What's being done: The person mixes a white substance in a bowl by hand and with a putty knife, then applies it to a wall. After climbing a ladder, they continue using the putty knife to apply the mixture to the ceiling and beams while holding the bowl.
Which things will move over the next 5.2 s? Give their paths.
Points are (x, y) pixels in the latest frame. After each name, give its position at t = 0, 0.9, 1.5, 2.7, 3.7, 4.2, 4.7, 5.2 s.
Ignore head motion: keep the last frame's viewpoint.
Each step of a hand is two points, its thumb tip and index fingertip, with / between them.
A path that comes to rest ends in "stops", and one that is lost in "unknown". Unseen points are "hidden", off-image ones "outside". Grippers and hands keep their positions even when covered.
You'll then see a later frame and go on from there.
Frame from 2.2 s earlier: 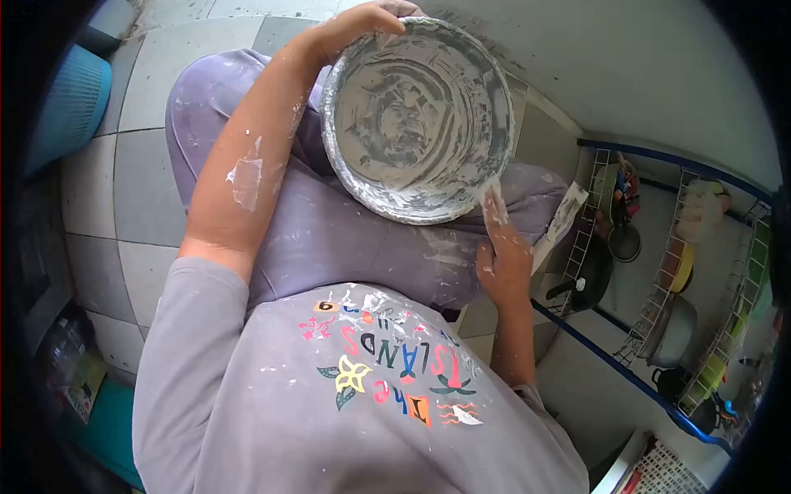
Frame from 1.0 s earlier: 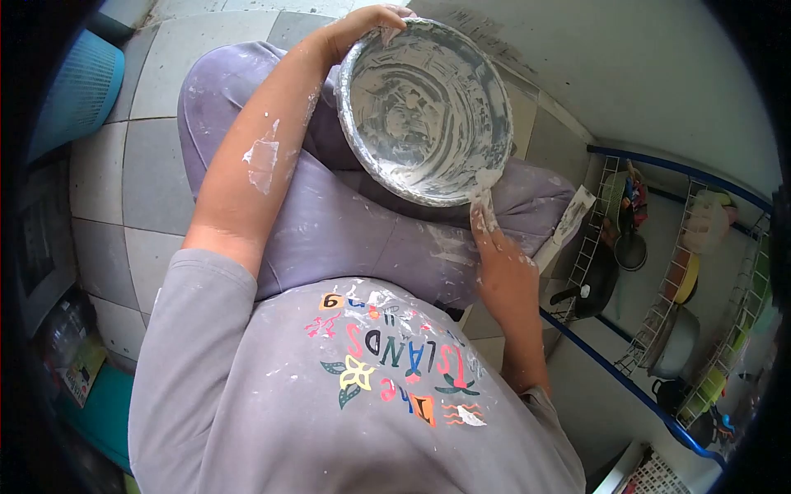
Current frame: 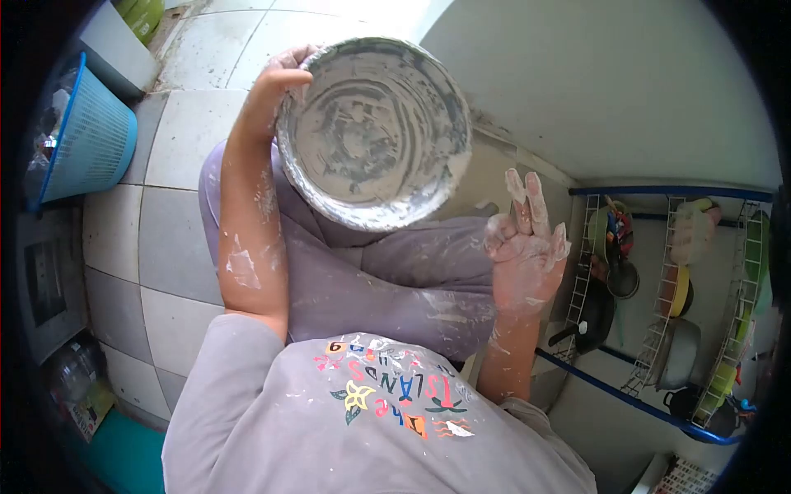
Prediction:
plaster-coated gray bowl: (373, 133) (384, 200) (379, 198) (384, 163) (394, 191) (392, 186) (396, 156) (342, 92)
putty knife: (531, 277) (531, 277) (531, 277) (540, 283) (472, 238) (461, 248) (448, 236) (481, 159)
left hand: (313, 80)/(338, 61) (375, 135)/(402, 121) (358, 133)/(396, 121) (343, 101)/(359, 91) (389, 144)/(386, 130) (385, 130)/(383, 124) (374, 108)/(380, 88) (300, 71)/(298, 66)
right hand: (569, 227)/(531, 177) (411, 256)/(429, 226) (439, 261)/(425, 223) (531, 314)/(551, 300) (490, 265)/(493, 239) (487, 279)/(489, 252) (481, 261)/(473, 243) (504, 160)/(492, 153)

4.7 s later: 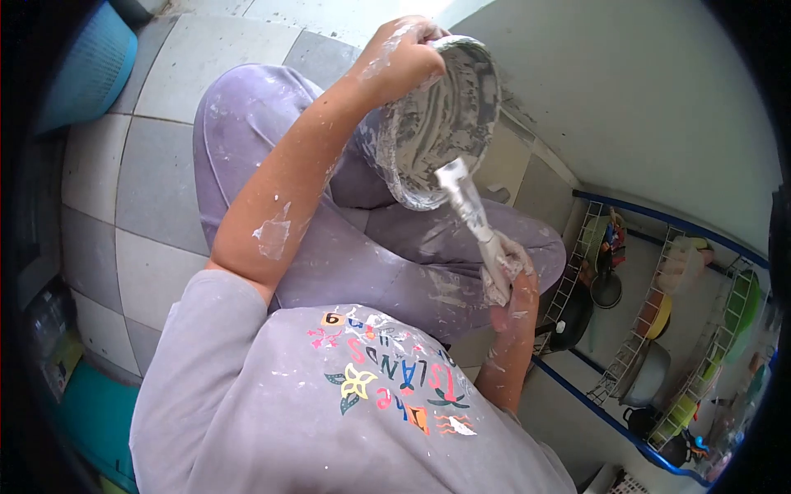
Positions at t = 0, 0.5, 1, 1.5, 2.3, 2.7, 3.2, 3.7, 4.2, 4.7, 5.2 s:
plaster-coated gray bowl: (440, 123) (392, 38) (392, 39) (382, 43) (383, 45) (395, 46) (391, 43) stops
putty knife: (476, 222) (525, 148) (550, 113) (556, 113) (567, 144) (539, 128) (545, 112) (564, 115) (542, 120) (553, 115) (580, 130)
left hand: (430, 64)/(438, 45) (350, 3)/outside (353, 4)/outside (335, 5)/outside (339, 4)/outside (350, 2)/outside (346, 6)/outside (344, 4)/outside (344, 6)/outside (347, 4)/outside (344, 2)/outside
right hand: (508, 257)/(497, 233) (544, 155)/(529, 144) (575, 115)/(555, 112) (564, 104)/(551, 102) (569, 133)/(564, 138) (542, 125)/(538, 127) (561, 111)/(551, 110) (589, 116)/(576, 115) (564, 118)/(554, 120) (574, 119)/(564, 115) (606, 135)/(594, 134)

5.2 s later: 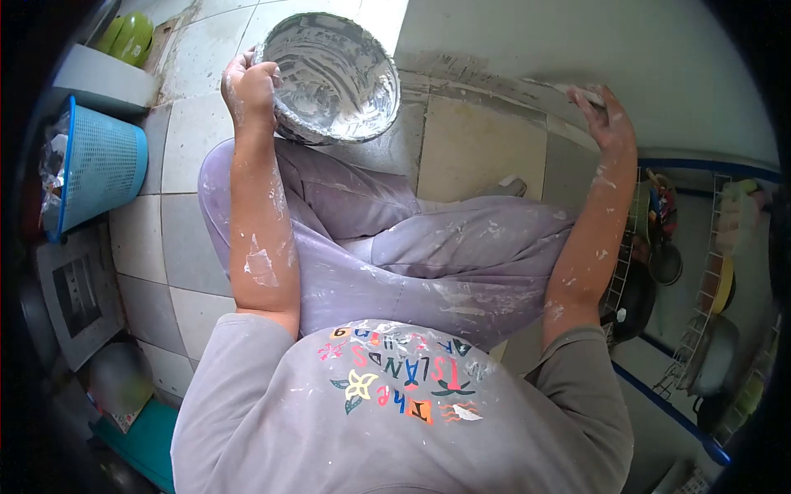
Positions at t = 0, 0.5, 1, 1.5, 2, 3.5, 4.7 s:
plaster-coated gray bowl: (329, 78) (329, 77) (333, 79) (351, 95) (352, 99) (350, 87) (348, 85)
putty knife: (566, 90) (529, 89) (555, 86) (455, 108) (450, 100) (541, 92) (553, 109)
left hand: (271, 66)/(270, 56) (270, 67)/(269, 55) (278, 66)/(277, 51) (306, 73)/(308, 59) (310, 72)/(313, 59) (295, 68)/(293, 60) (292, 68)/(288, 60)
right hand: (601, 87)/(589, 90) (556, 82)/(548, 85) (577, 75)/(566, 78) (513, 125)/(481, 100) (501, 116)/(480, 95) (567, 81)/(556, 85) (573, 99)/(567, 103)

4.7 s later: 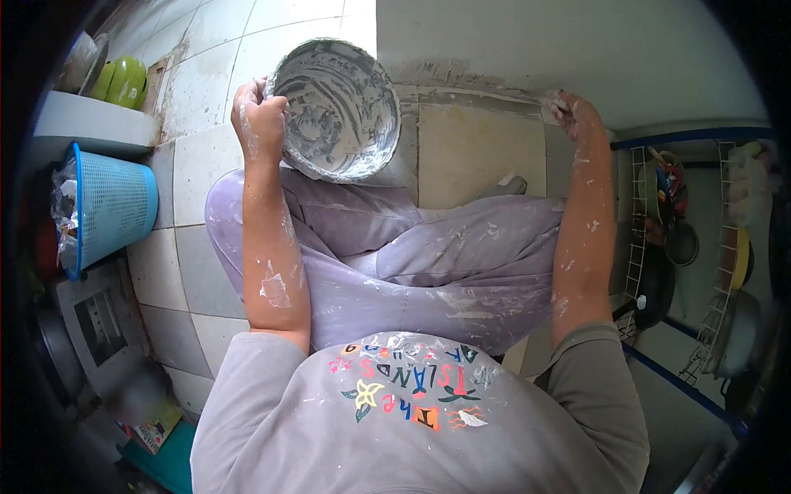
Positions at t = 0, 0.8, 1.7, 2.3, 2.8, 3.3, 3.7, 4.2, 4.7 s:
plaster-coated gray bowl: (332, 110) (322, 111) (317, 113) (317, 110) (323, 108) (321, 109) (320, 108) (299, 96) (137, 320)
putty knife: (541, 101) (515, 91) (533, 92) (530, 100) (532, 86) (539, 103) (525, 84) (668, 223) (709, 385)
left hand: (277, 101)/(273, 93) (271, 100)/(267, 90) (264, 100)/(260, 91) (266, 99)/(259, 91) (269, 99)/(264, 90) (264, 101)/(258, 92) (266, 102)/(260, 93) (231, 109)/(229, 89) (103, 417)/(88, 405)
right hand: (559, 88)/(554, 93) (539, 80)/(529, 84) (562, 83)/(550, 87) (555, 91)/(541, 92) (557, 73)/(546, 73) (559, 95)/(551, 96) (551, 71)/(538, 75) (656, 270)/(652, 233) (691, 413)/(692, 391)

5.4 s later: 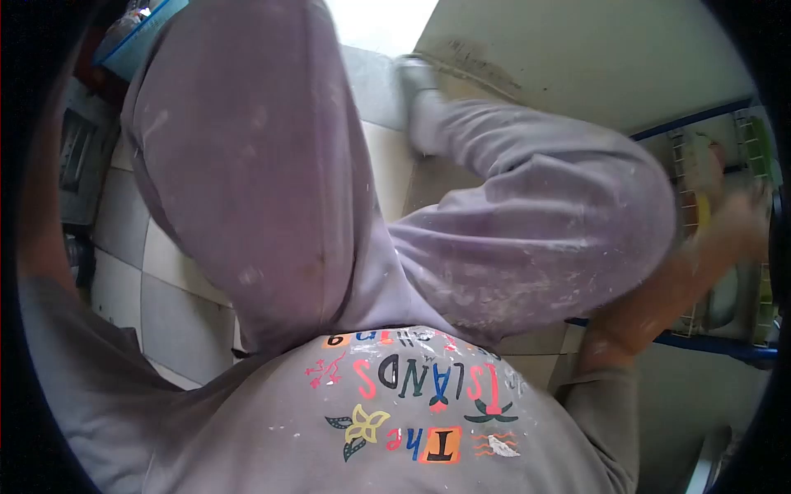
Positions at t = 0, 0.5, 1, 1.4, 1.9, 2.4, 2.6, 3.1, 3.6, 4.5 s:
plaster-coated gray bowl: outside outside (408, 51) (468, 65) (458, 78) (471, 85) (478, 82) (481, 79) (485, 78) (487, 76)
putty knife: (697, 157) (664, 81) (554, 38) (469, 107) (502, 98) (480, 106) (484, 113) (472, 141) (486, 129) (489, 120)
left hand: (156, 5)/(178, 3) outside outside/(405, 3) (445, 32)/(438, 37) (427, 56)/(422, 65) (446, 73)/(433, 82) (459, 68)/(447, 80) (465, 62)/(453, 70) (469, 65)/(456, 73) (474, 61)/(465, 69)
right hand: (733, 187)/(725, 166) (512, 43)/(510, 29) (558, 37)/(552, 27) (492, 124)/(485, 105) (522, 104)/(506, 93) (501, 112)/(490, 104) (502, 119)/(492, 111) (490, 138)/(483, 137) (500, 127)/(502, 132) (501, 123)/(499, 119)

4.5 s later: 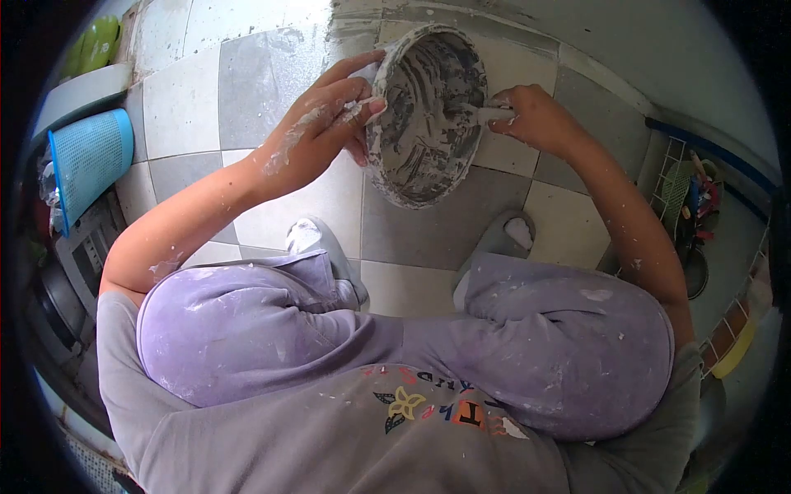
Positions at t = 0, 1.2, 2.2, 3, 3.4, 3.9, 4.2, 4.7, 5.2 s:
plaster-coated gray bowl: (424, 115) (418, 107) (410, 111) (374, 101) (370, 101) (365, 92) (358, 88) (358, 94) (363, 89)
putty knife: (480, 115) (478, 132) (473, 131) (464, 135) (471, 160) (552, 126) (523, 115) (531, 122) (509, 126)
left hand: (381, 103)/(378, 106) (385, 60)/(386, 67) (377, 65)/(379, 69) (297, 65)/(300, 56) (295, 57)/(295, 67) (292, 48)/(297, 30) (291, 41)/(290, 28) (285, 40)/(281, 47) (313, 18)/outside
right hand: (498, 124)/(501, 105) (497, 157)/(494, 128) (489, 156)/(485, 126) (495, 172)/(478, 143) (500, 195)/(478, 167) (556, 157)/(568, 136) (541, 149)/(536, 128) (555, 156)/(553, 135) (543, 152)/(534, 127)

